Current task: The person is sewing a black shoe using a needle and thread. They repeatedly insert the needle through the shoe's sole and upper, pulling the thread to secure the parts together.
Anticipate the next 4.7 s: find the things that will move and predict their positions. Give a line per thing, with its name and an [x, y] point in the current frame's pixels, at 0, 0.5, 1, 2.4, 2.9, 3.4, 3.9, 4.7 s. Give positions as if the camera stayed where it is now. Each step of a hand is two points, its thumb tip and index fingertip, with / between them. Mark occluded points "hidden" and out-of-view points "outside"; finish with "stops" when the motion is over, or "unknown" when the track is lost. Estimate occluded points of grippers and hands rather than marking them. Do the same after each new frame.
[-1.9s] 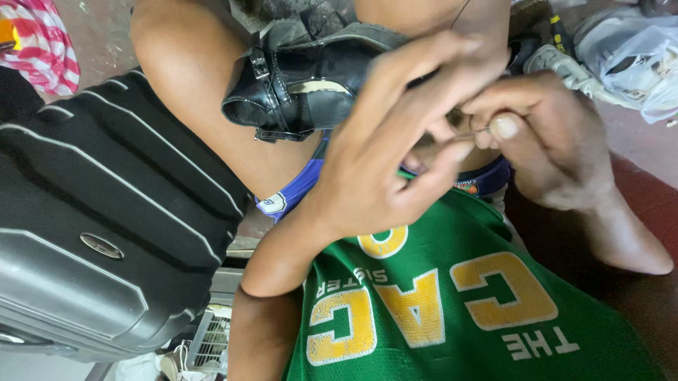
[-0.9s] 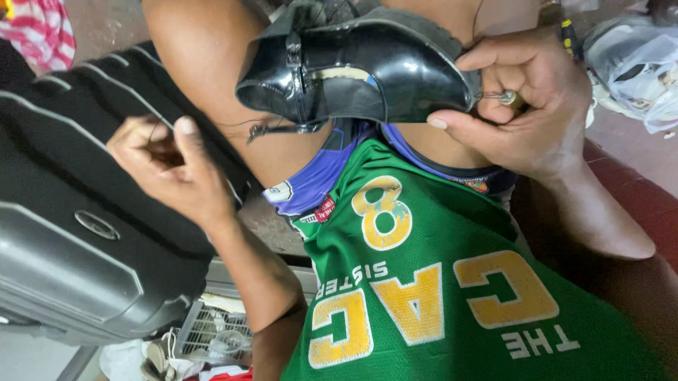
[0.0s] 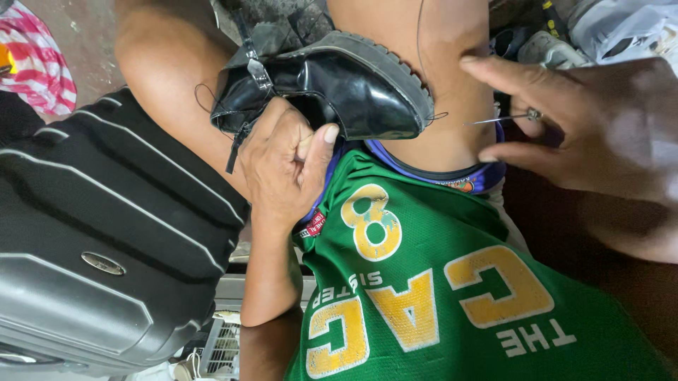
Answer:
black leather shoe: [326, 90] [319, 89] [319, 86] [334, 80] [327, 74] [323, 76] [307, 76] [320, 99]
sewing awl needle: [528, 114] [492, 102] [480, 111] [423, 127] [417, 122] [421, 120] [446, 114] [491, 103]
black thread: [436, 116] [434, 119] [385, 70] [471, 24] [471, 24] [471, 24] [471, 24] [237, 171]
left hand: [334, 125]/[298, 153] [311, 126]/[286, 171] [347, 124]/[331, 122] [400, 153]/[379, 121] [399, 149]/[371, 105] [408, 138]/[383, 100] [395, 125]/[360, 89] [238, 189]/[247, 186]
right hand: [485, 158]/[467, 56] [455, 131]/[460, 115] [458, 126]/[462, 132] [464, 132]/[444, 119] [469, 137]/[435, 116] [472, 138]/[444, 115] [442, 128]/[425, 111] [455, 112]/[454, 94]

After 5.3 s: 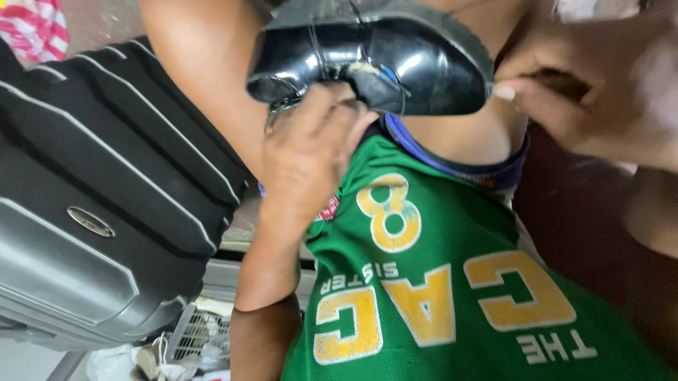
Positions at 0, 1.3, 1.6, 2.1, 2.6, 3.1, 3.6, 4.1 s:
black leather shoe: [369, 61] [375, 56] [376, 51] [381, 51] [382, 45] [421, 10] stops
sewing awl needle: [546, 85] hidden hidden [481, 98] [531, 100] [575, 103] [589, 107] [608, 113]
black thread: hidden outside outside [535, 19] [490, 49] [478, 96] [493, 63] [487, 114]
left hand: [377, 113]/[358, 106] [392, 107]/[378, 125] [394, 108]/[375, 123] [390, 96]/[361, 108] [390, 90]/[382, 104] [475, 144]/[471, 109] [461, 107]/[469, 97] [465, 120]/[477, 35]
right hand: [508, 80]/[508, 74] [504, 119]/[507, 110] [510, 117]/[509, 111] [529, 112]/[515, 93] [501, 101]/[564, 77] [517, 113]/[563, 104] [478, 163]/[506, 94] [553, 141]/[557, 128]

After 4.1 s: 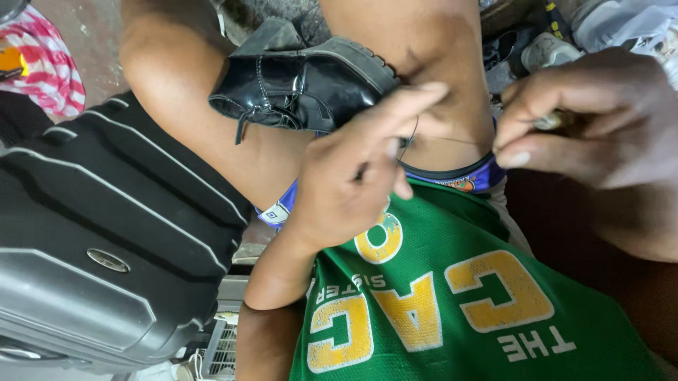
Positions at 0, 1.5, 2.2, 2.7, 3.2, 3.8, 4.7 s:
black leather shoe: [305, 85] [304, 114] [318, 107] [318, 105] [316, 110] [325, 99] [321, 106]
sewing awl needle: [551, 121] [474, 120] [470, 114] [470, 116] [466, 123] [523, 121] [445, 175]
black thread: [434, 135] [453, 114] [439, 127] [236, 165] [229, 171] [218, 159] [212, 165]
left hand: [400, 154]/[386, 82] [343, 152]/[327, 136] [317, 158]/[296, 180] [182, 170]/[188, 191] [328, 129]/[319, 128] [321, 124]/[301, 157] [357, 142]/[338, 144]
right hand: [503, 154]/[505, 141] [425, 167]/[445, 84] [412, 146]/[438, 77] [409, 138]/[429, 81] [406, 145]/[411, 86] [437, 197]/[441, 59] [398, 170]/[424, 171]

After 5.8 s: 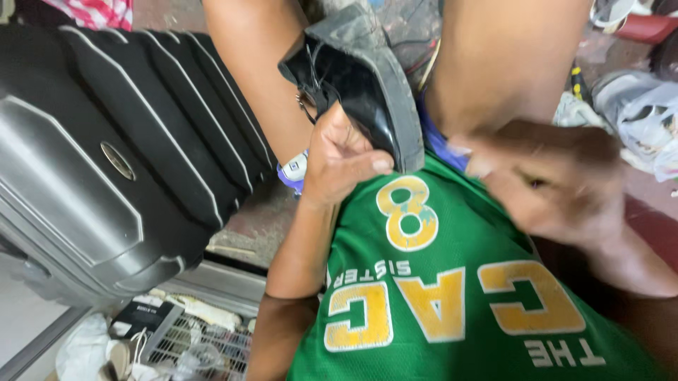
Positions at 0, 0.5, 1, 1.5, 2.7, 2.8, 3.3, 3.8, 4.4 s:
black leather shoe: [358, 87] [363, 73] [394, 46] [402, 31] [386, 42] [393, 44] [404, 58] [419, 49] [409, 50]
sewing awl needle: [533, 182] [432, 141] [458, 117] [467, 109] [474, 113] [474, 113] [555, 108] [501, 119] [486, 116]
black thread: hidden hidden hidden hidden hidden hidden [311, 106] [305, 89] [297, 101]
left hand: [389, 158]/[386, 115] [406, 151]/[402, 102] [429, 140]/[430, 103] [441, 134]/[436, 99] [442, 127]/[413, 96] [416, 114]/[401, 97] [317, 116]/[298, 99] [375, 132]/[377, 130] [401, 100]/[393, 111]
right hand: [479, 156]/[467, 144] [469, 149]/[447, 130] [507, 142]/[479, 110] [514, 140]/[490, 99] [483, 119]/[490, 110] [492, 117]/[497, 114] [518, 113]/[521, 100] [517, 123]/[517, 114] [520, 130]/[508, 119]

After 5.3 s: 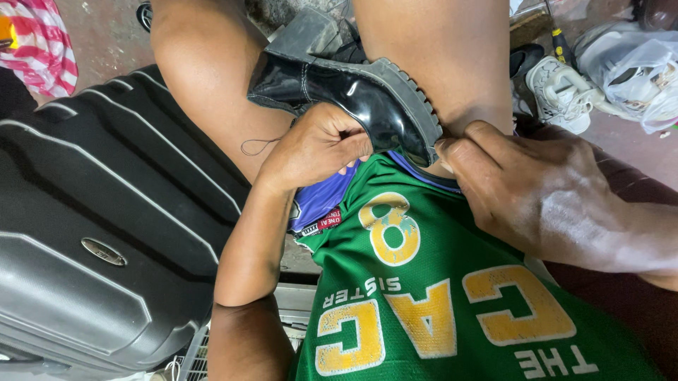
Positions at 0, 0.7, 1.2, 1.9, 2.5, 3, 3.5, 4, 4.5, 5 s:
black leather shoe: [347, 93] [353, 94] [367, 87] [367, 87] [367, 87] [367, 87] [337, 105] [363, 94] [348, 101] [356, 105]
sewing awl needle: hidden [474, 137] [517, 132] [470, 151] [462, 160] [463, 161] [466, 163] [488, 143] [471, 146] [481, 149]
black thread: [257, 145] [275, 144] [449, 143] [415, 150] [439, 188] [439, 187] [433, 70] [470, 66] [236, 150] [256, 133]
left hand: [376, 140]/[370, 155] [371, 136]/[364, 143] [372, 156]/[360, 142] [376, 140]/[371, 114] [449, 197]/[440, 99] [458, 192]/[423, 89] [356, 155]/[353, 130] [295, 147]/[272, 185] [298, 158]/[314, 141] [373, 135]/[366, 132]
right hand: [458, 169]/[452, 155] [477, 159]/[522, 139] [493, 155]/[557, 140] [432, 151]/[431, 143] [434, 165]/[436, 153] [493, 158]/[478, 135] [420, 220]/[431, 137] [430, 166]/[451, 110] [421, 168]/[442, 111] [431, 172]/[449, 114]

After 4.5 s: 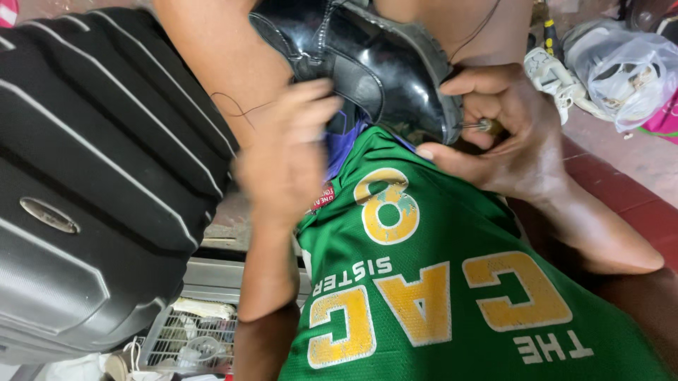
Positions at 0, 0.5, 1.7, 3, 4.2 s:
sewing awl needle: [485, 125] [497, 128] [486, 110] [566, 138] hidden
black thread: [233, 106] [255, 92] [433, 39] [467, 152] [482, 96]
left hand: [302, 123]/[322, 106] [384, 106]/[377, 102] [347, 125]/[336, 120] [374, 123]/[358, 116] [415, 166]/[404, 124]
right hand: [428, 147]/[460, 84] [440, 152]/[468, 88] [473, 161]/[459, 90] [521, 153]/[520, 159] [559, 66]/[520, 72]

